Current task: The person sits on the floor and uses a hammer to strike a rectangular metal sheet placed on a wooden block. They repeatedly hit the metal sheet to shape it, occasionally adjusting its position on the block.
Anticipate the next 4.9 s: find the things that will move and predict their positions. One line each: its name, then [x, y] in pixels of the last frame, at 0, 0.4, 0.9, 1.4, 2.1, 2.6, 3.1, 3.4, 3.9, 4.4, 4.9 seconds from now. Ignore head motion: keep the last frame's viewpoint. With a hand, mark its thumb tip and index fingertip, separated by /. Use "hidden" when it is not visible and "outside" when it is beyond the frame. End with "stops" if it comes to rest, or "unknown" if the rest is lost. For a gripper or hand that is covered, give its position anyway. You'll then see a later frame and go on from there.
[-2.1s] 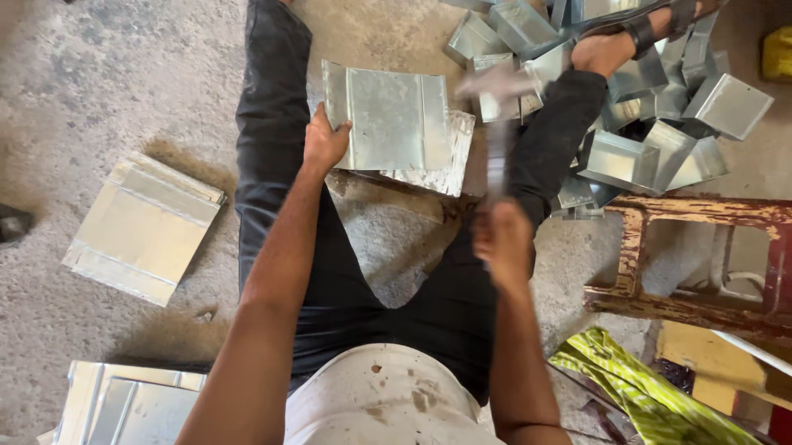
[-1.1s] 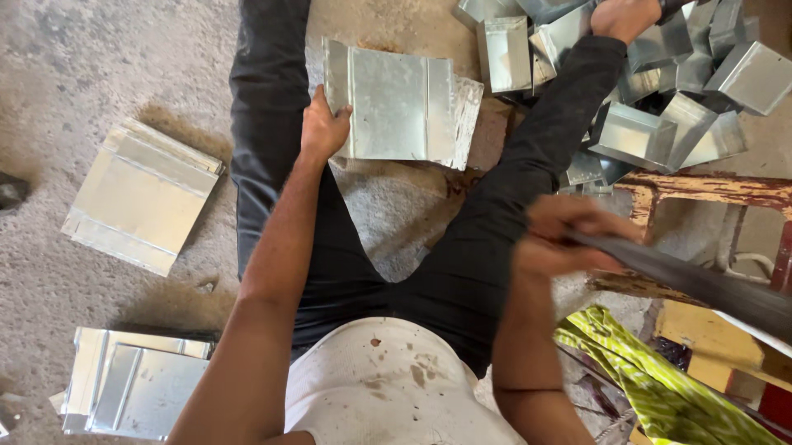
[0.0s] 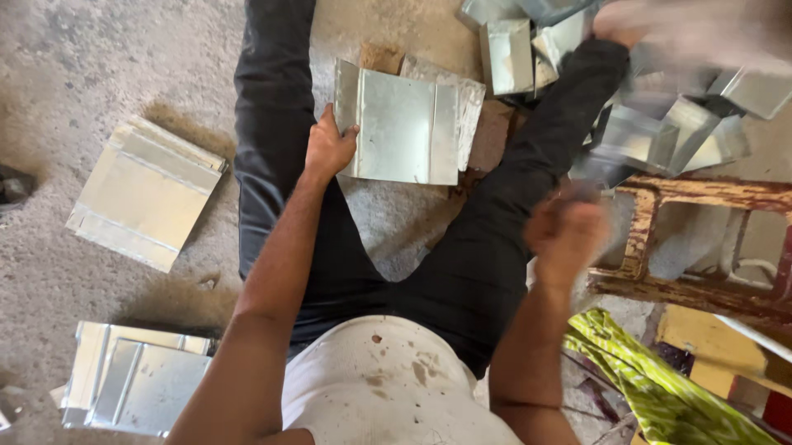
ball-peen hammer: [637, 124] [449, 162] [702, 326] [744, 251] [756, 247] [520, 120] [456, 144] [726, 165] [512, 119] [444, 132] [663, 158]
right hand: [586, 204]/[561, 200] [472, 200]/[468, 203] [589, 269]/[578, 226] [646, 260]/[609, 222] [677, 261]/[642, 213] [523, 185]/[506, 193] [465, 178]/[459, 193] [646, 210]/[602, 190] [509, 166]/[495, 178] [458, 161]/[453, 170] [559, 178]/[541, 162]

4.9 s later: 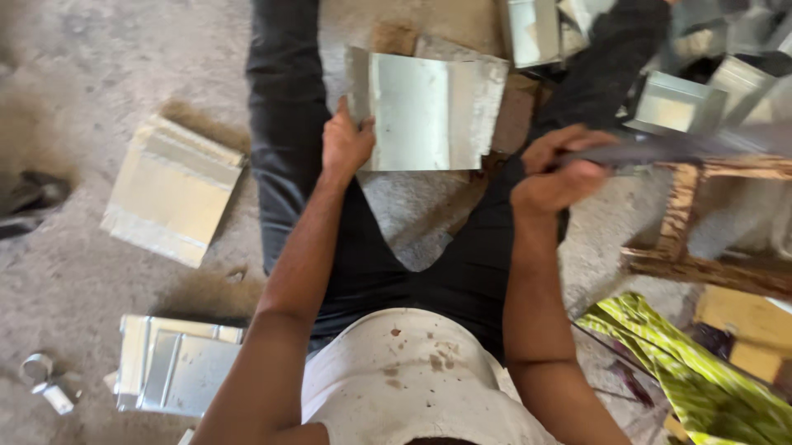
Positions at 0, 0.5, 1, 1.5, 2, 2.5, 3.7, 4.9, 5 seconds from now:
ball-peen hammer: [705, 146] [526, 117] [509, 182] [507, 146] [539, 132] [524, 133] hidden [475, 128] [472, 130]
creased rectangular metal sheet: [412, 112] [399, 84] [472, 105] [437, 89] [442, 96] [454, 92] [455, 86] [440, 54] [442, 53]
left hand: [372, 120]/[349, 98] [384, 107]/[357, 74] [437, 142]/[495, 115] [419, 163]/[445, 116] [419, 91]/[388, 67] [427, 90]/[411, 71] [428, 69]/[417, 46] [413, 56]/[398, 42] [417, 52]/[395, 34]
right hand: [584, 169]/[565, 150] [521, 154]/[508, 164] [538, 170]/[500, 178] [522, 171]/[488, 176] [525, 171]/[508, 177] [519, 165]/[499, 173] unknown

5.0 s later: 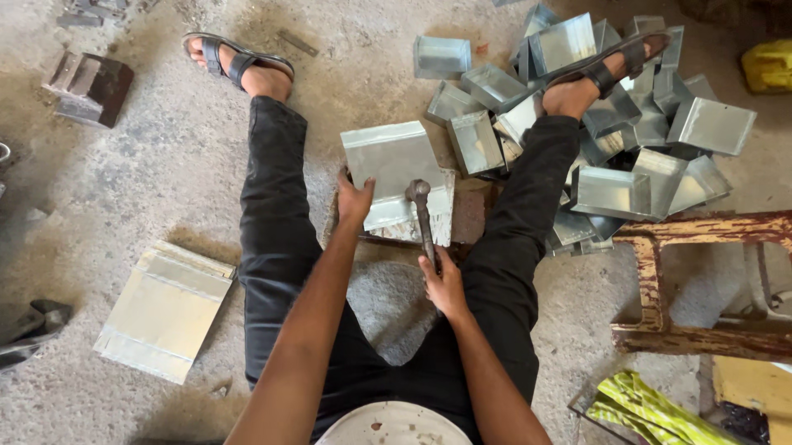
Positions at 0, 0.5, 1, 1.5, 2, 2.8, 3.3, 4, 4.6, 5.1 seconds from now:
ball-peen hammer: [424, 231] [433, 237] [436, 245] [521, 234] [434, 225] [565, 202] [455, 218] [470, 201] [445, 229] [451, 237]
creased rectangular metal sheet: [395, 174] [404, 179] [407, 183] [396, 171] [394, 172] [395, 177] [392, 181] [384, 183] [377, 196] [387, 196]
left hand: [373, 176]/[354, 165] [388, 167]/[356, 159] [387, 164]/[356, 161] [371, 158]/[350, 155] [370, 161]/[350, 158] [366, 165]/[346, 163] [364, 166]/[344, 164] [356, 178]/[340, 181] [358, 217]/[339, 218] [354, 175]/[316, 151]
right hand: [421, 257]/[425, 246] [430, 250]/[430, 243] [430, 257]/[432, 246] [512, 281]/[489, 257] [437, 242]/[434, 244] [530, 246]/[510, 245] [456, 238]/[453, 246] [469, 231]/[463, 244] [446, 248]/[450, 250] [448, 253]/[441, 250]

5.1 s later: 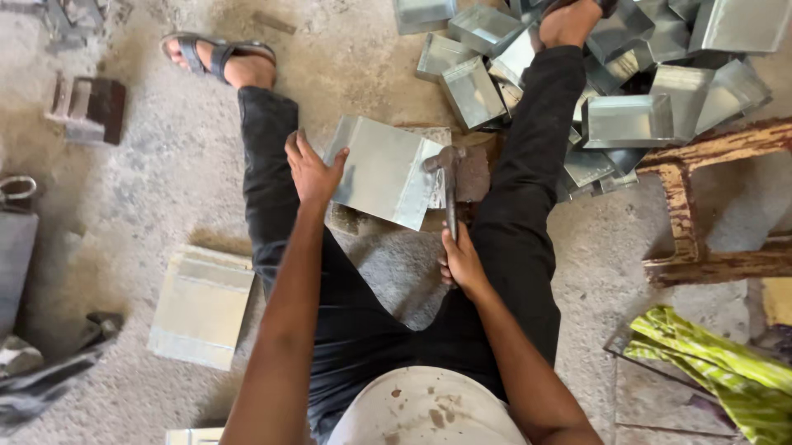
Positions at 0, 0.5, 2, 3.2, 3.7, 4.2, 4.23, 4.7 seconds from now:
ball-peen hammer: [450, 208] [445, 208] [511, 145] [638, 187] [542, 140] [445, 178] [451, 165] [444, 174]
creased rectangular metal sheet: [382, 172] [385, 195] [386, 185] [390, 172] [377, 167] stops
left hand: [345, 156]/[302, 136] [359, 189]/[328, 188] [357, 175]/[327, 181] [366, 177]/[321, 168] [357, 172]/[317, 169] stops
right hand: [448, 226]/[442, 222] [444, 233]/[441, 249] [479, 195]/[471, 186] [542, 227]/[517, 207] [525, 219]/[505, 221] [453, 212]/[452, 227] [462, 215]/[458, 231] [453, 203]/[456, 205]

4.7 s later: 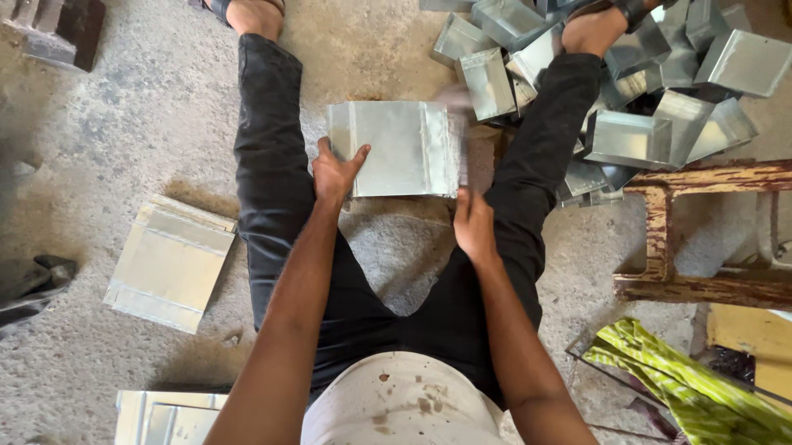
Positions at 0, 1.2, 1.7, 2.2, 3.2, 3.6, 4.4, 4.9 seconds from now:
ball-peen hammer: [463, 158] [573, 218] [630, 240] [594, 181] [502, 153] [459, 156] [460, 149] [460, 149]
creased rectangular metal sheet: [389, 148] [390, 144] [389, 130] [388, 125] [390, 133] [387, 147] [429, 133] [429, 133]
left hand: [368, 149]/[329, 141] [368, 141]/[331, 135] [366, 126]/[328, 122] [364, 121]/[326, 120] [364, 128]/[327, 126] [362, 141]/[325, 139] [239, 158]/[148, 104] outside
right hand: [469, 189]/[470, 191] [507, 245]/[496, 241] [528, 259]/[513, 247] [533, 243]/[514, 249] [477, 204]/[469, 211] [456, 187]/[458, 192] [623, 134]/[612, 112] outside

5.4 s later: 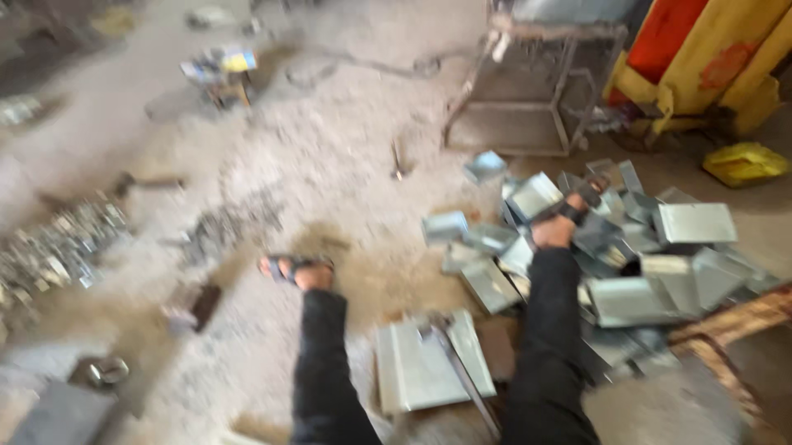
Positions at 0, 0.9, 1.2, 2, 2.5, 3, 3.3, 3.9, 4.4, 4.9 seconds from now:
ball-peen hammer: [459, 368] [459, 368] [459, 368] [459, 368] [459, 368] [440, 294] [462, 292] [464, 299] [455, 301] [440, 317]
creased rectangular metal sheet: [432, 363] [432, 363] [432, 363] [432, 363] [432, 363] [413, 295] [395, 260] [398, 276] [409, 273] [418, 264]
left hand: [208, 34]/outside [279, 92]/[228, 50] unknown
right hand: [547, 185]/[553, 191] [549, 140]/[562, 143] [543, 147]/[557, 149] [547, 149]/[566, 148] [467, 301]/[481, 277] [438, 333]/[432, 321] [454, 335]/[455, 318] [458, 343]/[463, 326] [451, 353]/[461, 337] [442, 351]/[441, 351]

